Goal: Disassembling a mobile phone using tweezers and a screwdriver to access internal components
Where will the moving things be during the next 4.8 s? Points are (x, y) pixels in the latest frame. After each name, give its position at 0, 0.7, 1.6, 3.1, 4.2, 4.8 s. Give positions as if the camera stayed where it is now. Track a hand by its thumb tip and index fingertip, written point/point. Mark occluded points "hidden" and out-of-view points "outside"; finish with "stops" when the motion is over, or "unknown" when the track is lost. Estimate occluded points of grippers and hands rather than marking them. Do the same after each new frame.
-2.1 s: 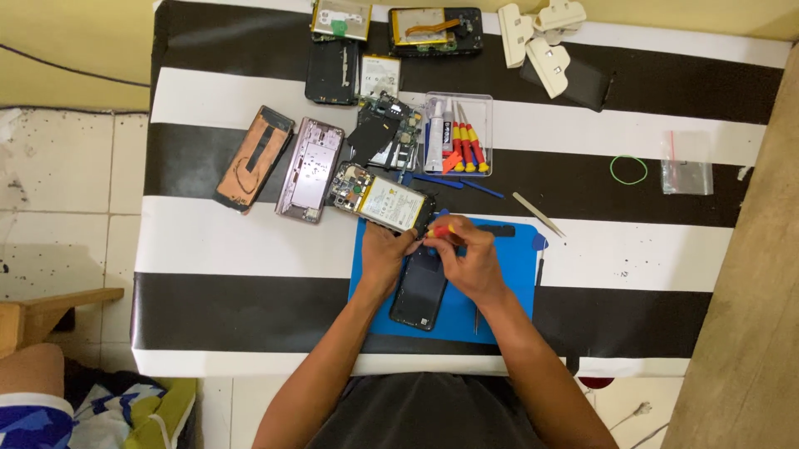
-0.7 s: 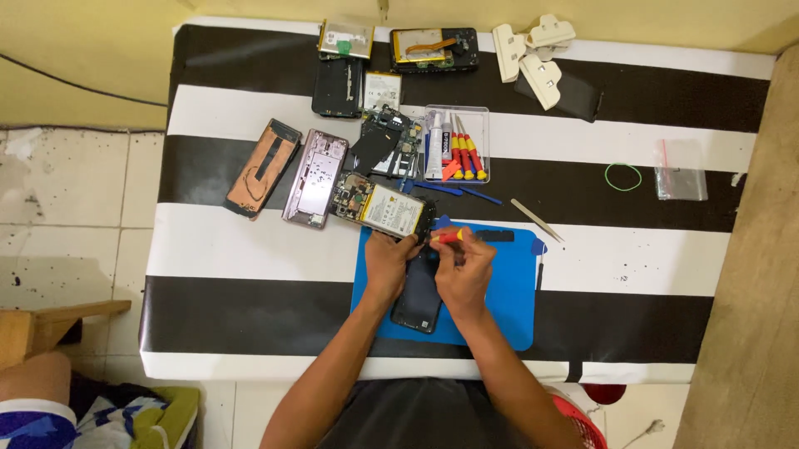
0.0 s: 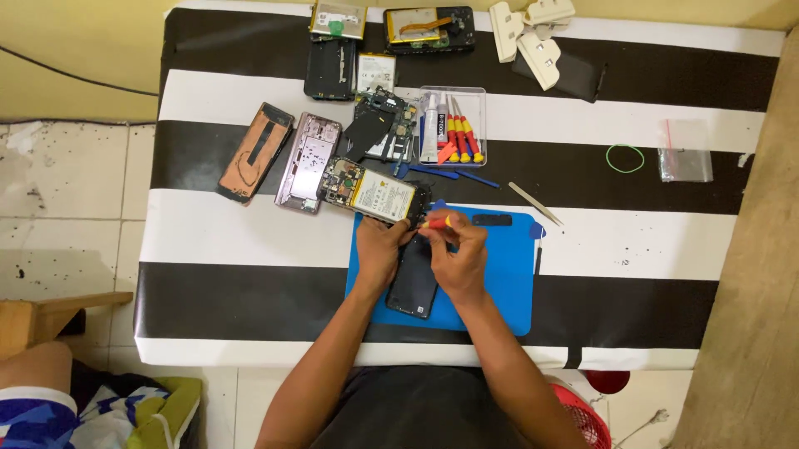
opened phone with exposed battery: (373, 193) (378, 191) (392, 175) stops
red and yellow screwdriver: (434, 223) (469, 221) (427, 195) (397, 229) stops
metal tweezers: (471, 298) (471, 298) (471, 298) (476, 251) (431, 277) (430, 273)
left hand: (413, 217)/(396, 201) (409, 223)/(393, 197) (377, 187)/(405, 168) (388, 175)/(398, 154) (392, 176)/(399, 151) (381, 171)/(406, 156)
right hand: (424, 227)/(451, 215) (460, 208)/(507, 170) (463, 211)/(479, 167) (463, 272)/(470, 250) (416, 271)/(430, 274) (421, 270)/(432, 277)

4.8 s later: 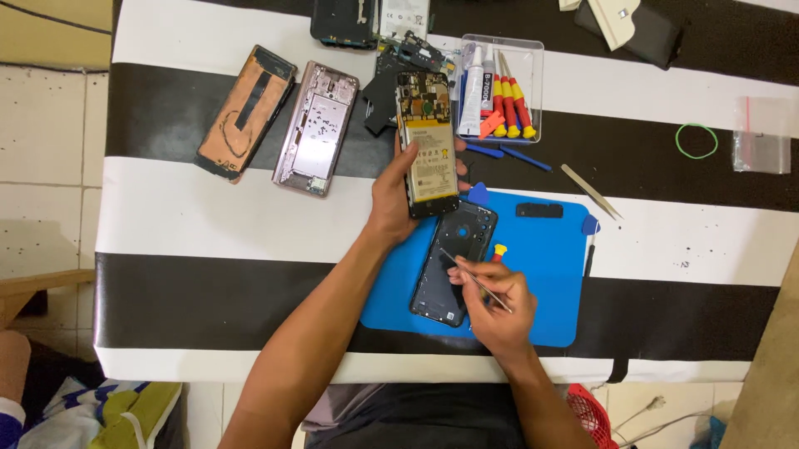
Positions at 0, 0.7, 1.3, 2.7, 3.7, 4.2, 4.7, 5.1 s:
metal tweezers: (477, 281) (447, 274) (449, 272) (454, 271) (464, 266) stops
left hand: (416, 146)/(446, 127) (412, 160)/(402, 123) (410, 163)/(396, 127) (412, 154)/(447, 131) (413, 157)/(439, 127) (415, 161)/(446, 134) (418, 166)/(434, 129) (415, 164)/(431, 129)
right hand: (461, 274)/(477, 284) (432, 251)/(439, 274) (437, 253)/(443, 272) (441, 258)/(450, 276) (451, 254)/(462, 270) (446, 255)/(456, 274) (451, 258)/(463, 274) (449, 257)/(464, 272)

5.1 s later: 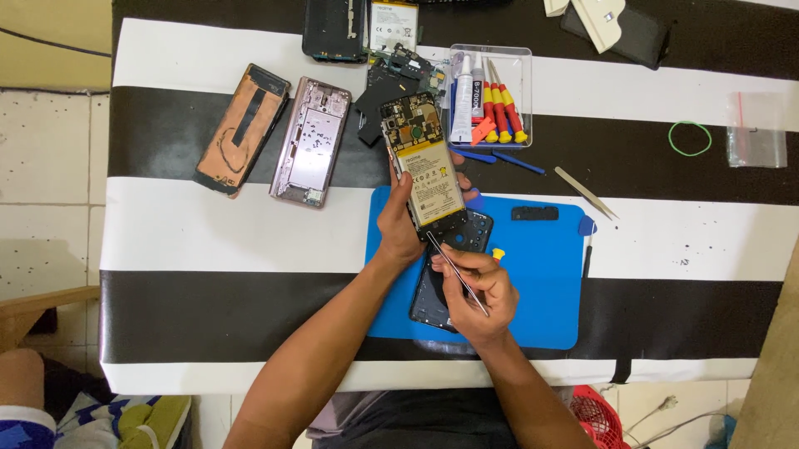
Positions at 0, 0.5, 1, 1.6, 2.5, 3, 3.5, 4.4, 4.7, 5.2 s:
left hand: (408, 174)/(423, 140) (411, 175)/(430, 142) (412, 175)/(427, 140) (437, 198)/(434, 140) (432, 181)/(446, 144) (428, 197)/(428, 136) (425, 193)/(423, 134) (434, 185)/(433, 135) (437, 183)/(448, 140) (432, 192)/(442, 142)

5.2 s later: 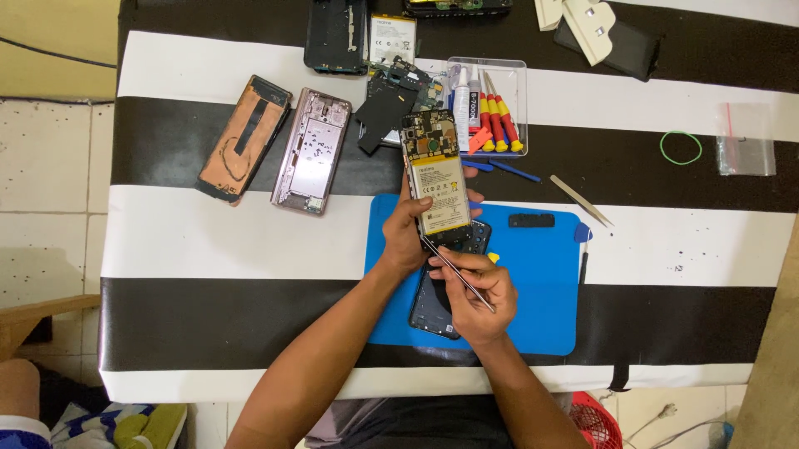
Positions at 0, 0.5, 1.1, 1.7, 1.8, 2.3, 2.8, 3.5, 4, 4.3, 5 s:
metal tweezers: (459, 274) (468, 277) (469, 276) (472, 271) (473, 271) (467, 271) (471, 273) (464, 273) (471, 266) (482, 260) (483, 261)
left hand: (431, 199)/(440, 151) (428, 194)/(437, 151) (428, 195)/(439, 151) (434, 182)/(454, 152) (427, 196)/(440, 151) (426, 190)/(443, 149) (433, 215)/(429, 146) (424, 212)/(421, 142) (427, 206)/(428, 146) (433, 219)/(438, 151) (427, 221)/(435, 149)
right hand: (448, 271)/(463, 277) (456, 273)/(473, 282) (456, 269)/(471, 280) (459, 265)/(476, 275) (460, 265)/(474, 275) (454, 263)/(466, 275) (456, 264)/(470, 277) (450, 265)/(462, 278) (459, 259)/(476, 274) (469, 252)/(488, 261) (471, 252)/(489, 261)

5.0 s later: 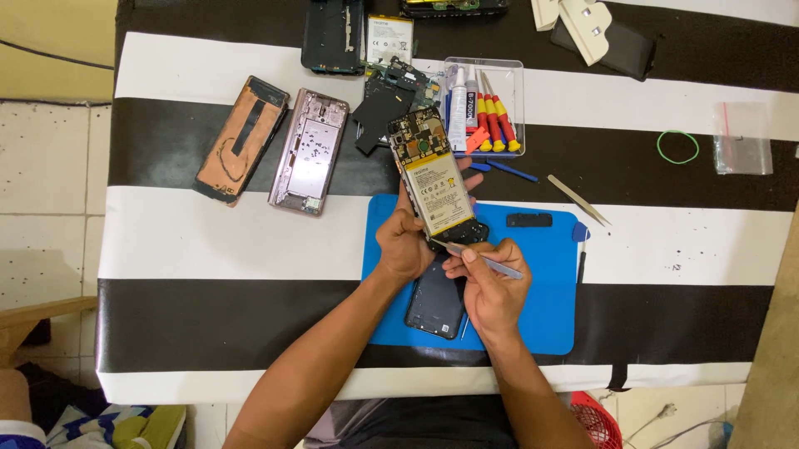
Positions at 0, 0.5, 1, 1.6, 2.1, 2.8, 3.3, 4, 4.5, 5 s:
opened phone with exposed battery: (433, 180) (418, 169) (417, 170) (418, 169) (418, 170) (427, 176) (432, 179) stops
metal tweezers: (481, 261) (487, 269) (477, 348) (468, 348) (467, 346) (472, 305) (461, 288) (462, 288) (462, 287) (469, 286)
left hand: (425, 221)/(432, 149) (411, 210)/(412, 141) (412, 209)/(411, 143) (412, 208)/(413, 144) (412, 209)/(413, 144) (422, 214)/(419, 149) (431, 226)/(415, 153) (433, 224)/(416, 153) (435, 227)/(417, 153) (434, 241)/(431, 150)
right hand: (469, 252)/(487, 260) (476, 266)/(498, 272) (460, 346)/(480, 358) (450, 345)/(468, 356) (451, 343)/(466, 355) (457, 294)/(470, 314) (449, 278)/(456, 294) (452, 277)/(458, 293) (452, 277)/(456, 292) (457, 273)/(466, 293)

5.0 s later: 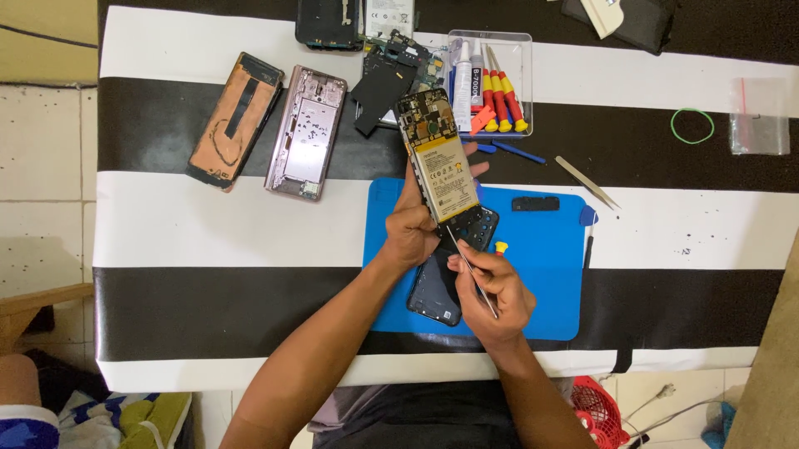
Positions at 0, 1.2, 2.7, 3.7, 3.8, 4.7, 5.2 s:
metal tweezers: (473, 273) (465, 273) (475, 268) (486, 260) stops
right hand: (461, 259)/(470, 280) (452, 263)/(462, 277) (466, 257)/(475, 277) (477, 253)/(491, 266) stops

